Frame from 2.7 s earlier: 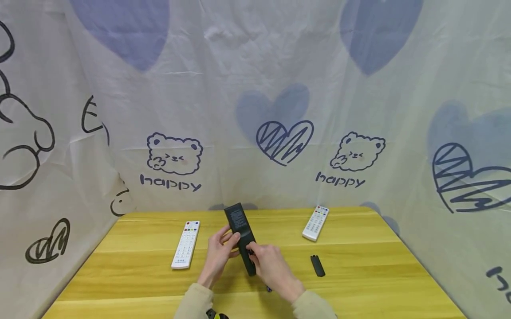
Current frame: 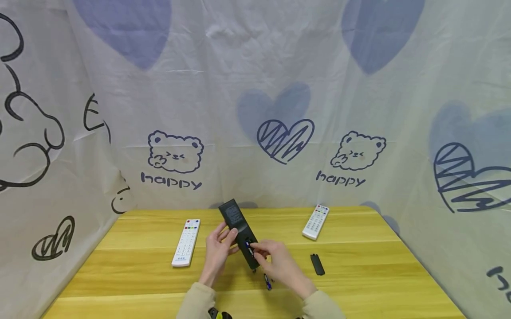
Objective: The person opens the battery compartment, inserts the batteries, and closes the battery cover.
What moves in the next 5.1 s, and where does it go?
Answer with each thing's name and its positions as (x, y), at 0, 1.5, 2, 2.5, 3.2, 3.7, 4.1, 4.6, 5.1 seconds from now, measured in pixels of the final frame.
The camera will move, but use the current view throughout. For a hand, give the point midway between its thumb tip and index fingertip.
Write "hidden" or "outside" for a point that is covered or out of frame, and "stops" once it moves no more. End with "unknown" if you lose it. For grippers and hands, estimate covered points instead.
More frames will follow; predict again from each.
blue battery: hidden (274, 278) (275, 277) (277, 266) (271, 246) (266, 245) (263, 249) (259, 249) (256, 250)
right hand: (250, 245) (270, 262) (271, 265) (271, 257) (268, 243) (266, 241) (264, 245) (261, 245) (260, 250)

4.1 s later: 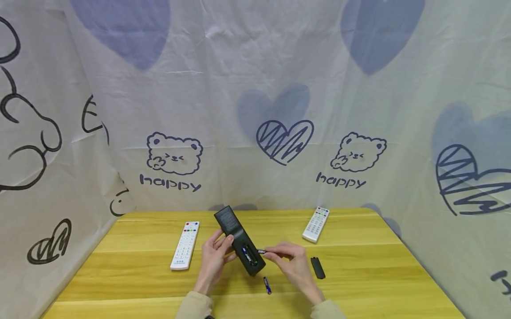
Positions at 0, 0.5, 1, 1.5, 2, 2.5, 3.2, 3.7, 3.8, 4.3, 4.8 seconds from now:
right hand: (263, 248) (261, 247) (259, 253) stops

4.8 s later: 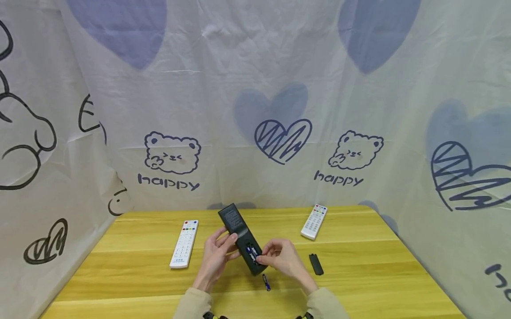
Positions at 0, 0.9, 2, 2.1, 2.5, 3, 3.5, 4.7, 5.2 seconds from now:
black battery cover: (316, 264) hidden (314, 263) (314, 264) (309, 260) (290, 248) (276, 247) (259, 251) (256, 254)
right hand: (258, 253) (299, 247) (308, 254) (308, 255) (303, 247) (288, 236) (274, 234) (257, 237) (254, 238)

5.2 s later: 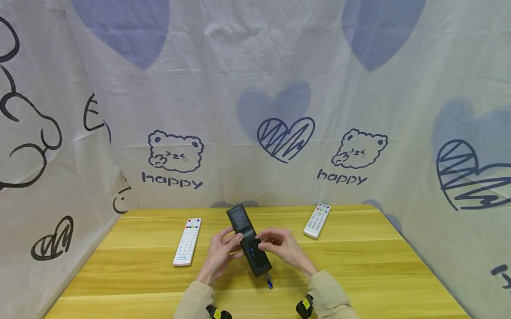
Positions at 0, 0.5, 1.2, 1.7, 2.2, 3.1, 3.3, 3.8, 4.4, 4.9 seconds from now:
black battery cover: (259, 253) (259, 255) (258, 257) (259, 258) (259, 258) (260, 261) stops
right hand: (256, 237) (256, 239) (254, 242) (255, 243) stops

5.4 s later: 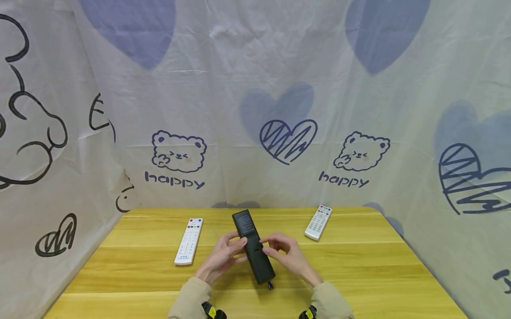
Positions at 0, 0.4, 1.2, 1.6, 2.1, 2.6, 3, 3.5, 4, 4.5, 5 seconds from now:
black remote control: (253, 246) (251, 247) (240, 246) (231, 242) (222, 241) (218, 241) stops
left hand: (247, 231) (244, 232) (237, 230) (234, 228) (228, 226) (221, 227) (222, 229) (222, 229) (227, 223) (254, 226) (288, 233)
right hand: (261, 240) (264, 239) (275, 241) (281, 243) (289, 244) (294, 247) (297, 248) (298, 248) (302, 248) (317, 242) (329, 240)

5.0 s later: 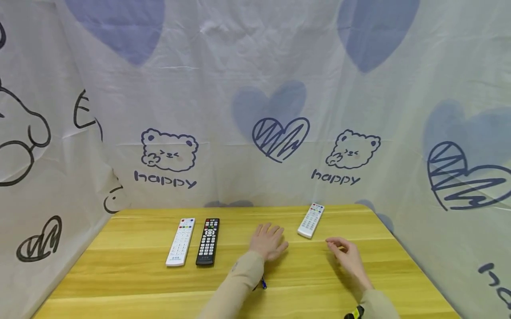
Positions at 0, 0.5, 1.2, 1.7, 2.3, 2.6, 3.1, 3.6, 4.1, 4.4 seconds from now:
short white remote control: (311, 220) (311, 220) (310, 220) (296, 222) (264, 222) (251, 226) (241, 232) (236, 238) (232, 241) (230, 246)
left hand: (281, 231) (302, 236) (304, 237) (293, 235) (261, 224) (251, 225) (241, 230) (234, 238) stops
right hand: (322, 237) (323, 236) (320, 236) (317, 237) (310, 238) (307, 239) (301, 237) (292, 237) (285, 238) (284, 239)

